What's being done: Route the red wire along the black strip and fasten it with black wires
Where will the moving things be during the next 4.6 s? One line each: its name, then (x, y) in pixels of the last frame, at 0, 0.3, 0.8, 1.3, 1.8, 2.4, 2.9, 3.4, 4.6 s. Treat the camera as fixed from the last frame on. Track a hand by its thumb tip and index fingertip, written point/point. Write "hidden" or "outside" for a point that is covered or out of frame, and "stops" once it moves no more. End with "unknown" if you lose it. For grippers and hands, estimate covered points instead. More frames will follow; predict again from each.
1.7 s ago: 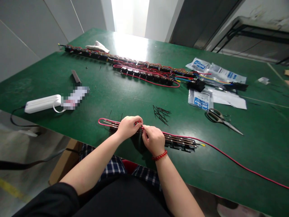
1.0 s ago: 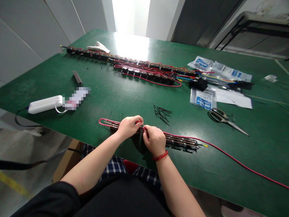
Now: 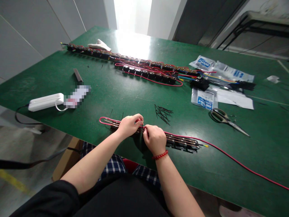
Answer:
left hand: (141, 121)/(142, 122) (141, 120)/(143, 121) (142, 125)/(144, 125) (142, 123)/(143, 124) (142, 124)/(143, 124) (142, 123)/(143, 124) (142, 122)/(143, 123) (143, 124)/(143, 124) (143, 131)/(142, 126)

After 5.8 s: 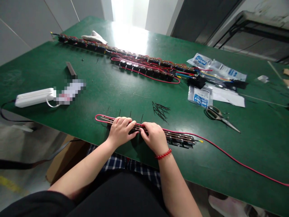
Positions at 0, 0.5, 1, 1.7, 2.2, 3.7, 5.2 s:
right hand: (141, 129)/(142, 128) (151, 136)/(152, 127) (152, 138)/(153, 129) (156, 139)/(158, 130) (160, 138)/(160, 131) (171, 141)/(173, 133) (178, 143)/(181, 136)

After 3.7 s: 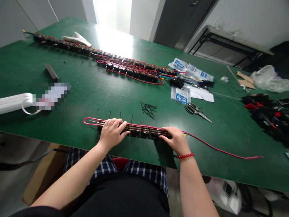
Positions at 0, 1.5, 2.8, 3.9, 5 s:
black strip with metal rails: (139, 131) (139, 131) (133, 128) (126, 125) (124, 124)
long red wire: (157, 128) (157, 128) (153, 128) (145, 125) (143, 123)
right hand: (160, 135)/(161, 128) (166, 137)/(168, 130) (154, 135)/(158, 129) (146, 132)/(150, 125) (137, 130)/(139, 121)

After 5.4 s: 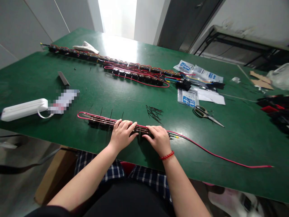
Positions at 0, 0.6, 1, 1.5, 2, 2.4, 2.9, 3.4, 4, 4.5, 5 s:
black strip with metal rails: (130, 128) (142, 132) (143, 133) (142, 131) (140, 131) (140, 131) stops
long red wire: (149, 127) (161, 132) (162, 132) (160, 131) stops
short black tie wire: hidden hidden hidden hidden hidden hidden (156, 116) (152, 120) (138, 138) (137, 141) (136, 140)
left hand: (137, 132)/(137, 123) (138, 135)/(136, 125) (139, 134)/(137, 125) (139, 133)/(137, 125) (139, 133)/(137, 124) (139, 132)/(138, 124) (139, 133)/(137, 124) (139, 133)/(137, 124) (137, 132)/(138, 123) (131, 134)/(131, 130) (134, 136)/(135, 138)
right hand: (143, 135)/(146, 127) (157, 139)/(159, 131) (158, 139)/(160, 131) (162, 135)/(161, 131) (160, 115)/(157, 114) (157, 115)/(156, 116) (158, 116)/(156, 117) (153, 121)/(151, 120) (140, 138)/(140, 138) (138, 140)/(138, 141) (137, 140)/(137, 141)

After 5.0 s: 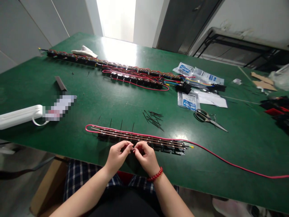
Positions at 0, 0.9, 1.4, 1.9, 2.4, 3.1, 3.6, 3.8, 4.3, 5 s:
short black tie wire: (134, 148) (134, 147) (132, 146) (133, 148) (133, 145) (142, 143) (140, 142) (140, 142) (141, 140) (142, 137)
left hand: (132, 145)/(133, 146) (130, 144)/(132, 149) (129, 142)/(131, 150) (131, 144)/(131, 152) (130, 144)/(133, 150) (130, 144)/(135, 143) (131, 144)/(136, 144) (131, 144)/(136, 144) (132, 145)/(135, 145) (139, 132)/(142, 133)
right hand: (135, 149)/(135, 149) (136, 146)/(136, 144) (134, 149)/(133, 146) (135, 151)/(133, 148) (137, 152)/(134, 152) (150, 151)/(146, 147) (144, 147)/(140, 146) stops

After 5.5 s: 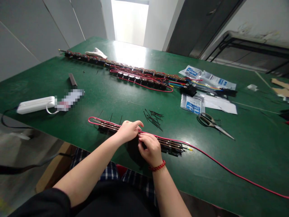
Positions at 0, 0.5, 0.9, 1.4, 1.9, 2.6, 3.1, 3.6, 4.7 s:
right hand: (140, 141)/(137, 141) (142, 138)/(138, 137) (142, 138)/(137, 136) (142, 136)/(140, 134) stops

